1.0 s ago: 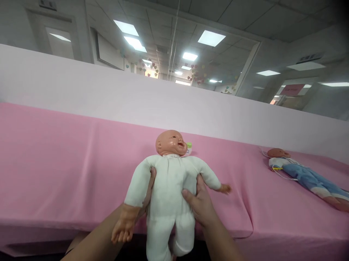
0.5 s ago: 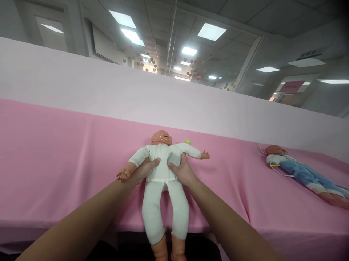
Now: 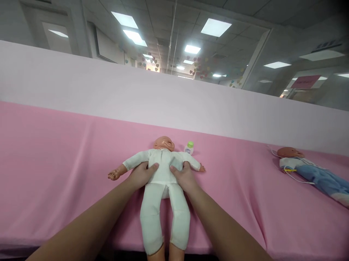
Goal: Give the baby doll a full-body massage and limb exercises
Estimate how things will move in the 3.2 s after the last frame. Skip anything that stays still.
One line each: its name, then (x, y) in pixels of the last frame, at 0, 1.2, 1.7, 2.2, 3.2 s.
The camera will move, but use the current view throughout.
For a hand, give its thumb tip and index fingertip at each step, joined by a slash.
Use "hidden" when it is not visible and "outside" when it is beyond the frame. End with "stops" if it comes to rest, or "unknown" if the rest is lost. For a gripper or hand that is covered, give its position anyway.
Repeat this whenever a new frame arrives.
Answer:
left hand: (158, 163)/(156, 168) (155, 150)/(154, 150) (163, 140)/(161, 139) (166, 142)/(162, 138) (163, 142)/(162, 138)
right hand: (171, 167)/(179, 165) (181, 155)/(179, 158) (173, 140)/(168, 141) (168, 142)/(170, 139) (172, 143)/(172, 139)

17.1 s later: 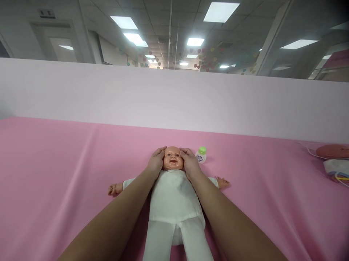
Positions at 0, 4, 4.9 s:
left hand: (166, 151)/(167, 148) (174, 141)/(174, 142) (166, 152)/(165, 147)

